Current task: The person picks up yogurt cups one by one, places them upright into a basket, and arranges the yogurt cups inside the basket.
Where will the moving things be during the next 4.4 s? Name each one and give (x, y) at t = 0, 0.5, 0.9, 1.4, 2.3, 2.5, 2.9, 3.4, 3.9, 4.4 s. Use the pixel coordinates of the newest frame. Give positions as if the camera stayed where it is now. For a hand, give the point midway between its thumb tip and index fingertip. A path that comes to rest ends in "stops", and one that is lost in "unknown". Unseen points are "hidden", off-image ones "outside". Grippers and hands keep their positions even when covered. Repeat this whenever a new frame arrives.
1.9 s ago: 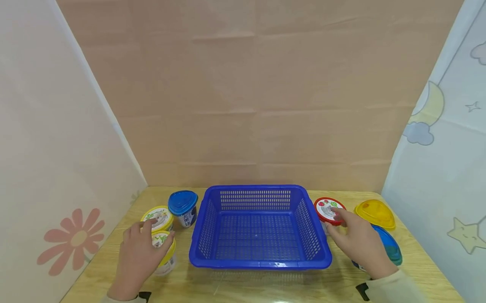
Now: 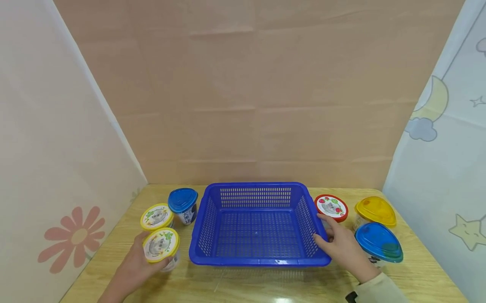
yogurt cup with round yellow-rimmed lid: (163, 249) (163, 248) (166, 242) (168, 226) (206, 201) (212, 196) (219, 193) (227, 198) (230, 204) (231, 208)
left hand: (159, 249) (160, 249) (163, 243) (166, 226) (206, 199) (212, 194) (221, 192) (228, 195) (231, 198) (233, 202)

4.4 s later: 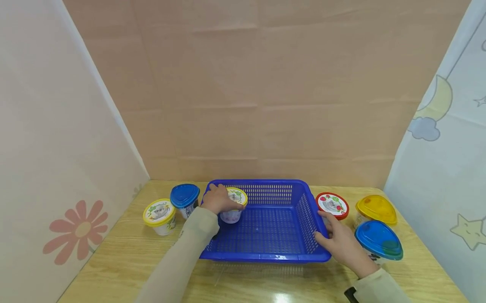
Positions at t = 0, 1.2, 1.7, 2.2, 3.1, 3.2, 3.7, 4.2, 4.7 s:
left hand: (235, 199) (233, 203) (232, 202) (231, 201) (231, 202) (231, 202) (231, 203) (226, 191) (176, 188)

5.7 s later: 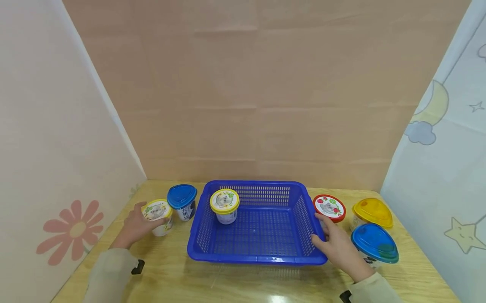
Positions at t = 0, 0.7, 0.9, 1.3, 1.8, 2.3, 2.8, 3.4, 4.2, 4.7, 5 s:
yogurt cup with round yellow-rimmed lid: (158, 217) (157, 218) (158, 217) (158, 217) (158, 217) (156, 217) (146, 217) (148, 208) (165, 199) (184, 197) (193, 197)
left hand: (156, 213) (156, 214) (156, 214) (156, 214) (156, 214) (154, 215) (143, 213) (145, 206) (166, 195) (184, 193) (193, 194)

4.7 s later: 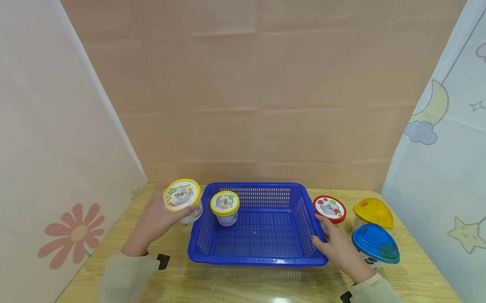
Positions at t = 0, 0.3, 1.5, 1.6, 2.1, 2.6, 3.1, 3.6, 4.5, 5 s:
yogurt cup with round yellow-rimmed lid: (184, 199) (193, 200) (218, 221) (219, 221) (218, 222) (221, 227) (222, 231) stops
left hand: (184, 195) (193, 196) (221, 216) (221, 217) (219, 221) (220, 222) (223, 229) (223, 233) stops

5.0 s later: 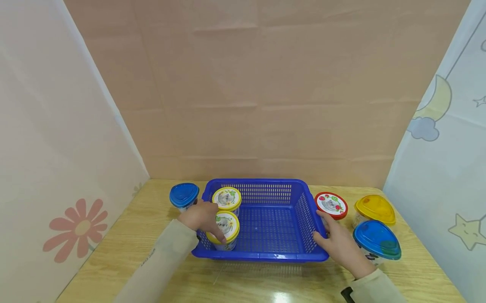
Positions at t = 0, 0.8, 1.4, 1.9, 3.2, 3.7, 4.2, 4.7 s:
left hand: (224, 231) (225, 230) (224, 231) (224, 229) (185, 190) stops

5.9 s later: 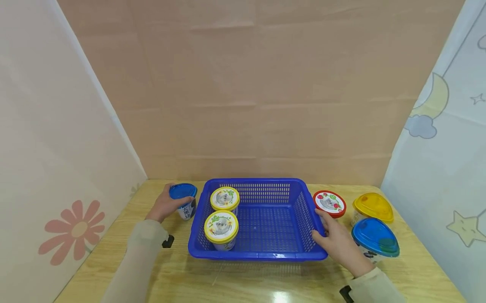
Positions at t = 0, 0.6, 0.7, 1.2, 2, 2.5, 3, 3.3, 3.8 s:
yogurt cup with triangular blue lid: (184, 201) (184, 201) (185, 201) (185, 200) (180, 198) (178, 200) (177, 200) (175, 195) (178, 186)
left hand: (183, 192) (183, 192) (184, 192) (183, 194) (178, 190) (176, 192) (175, 190) (173, 185) (176, 176)

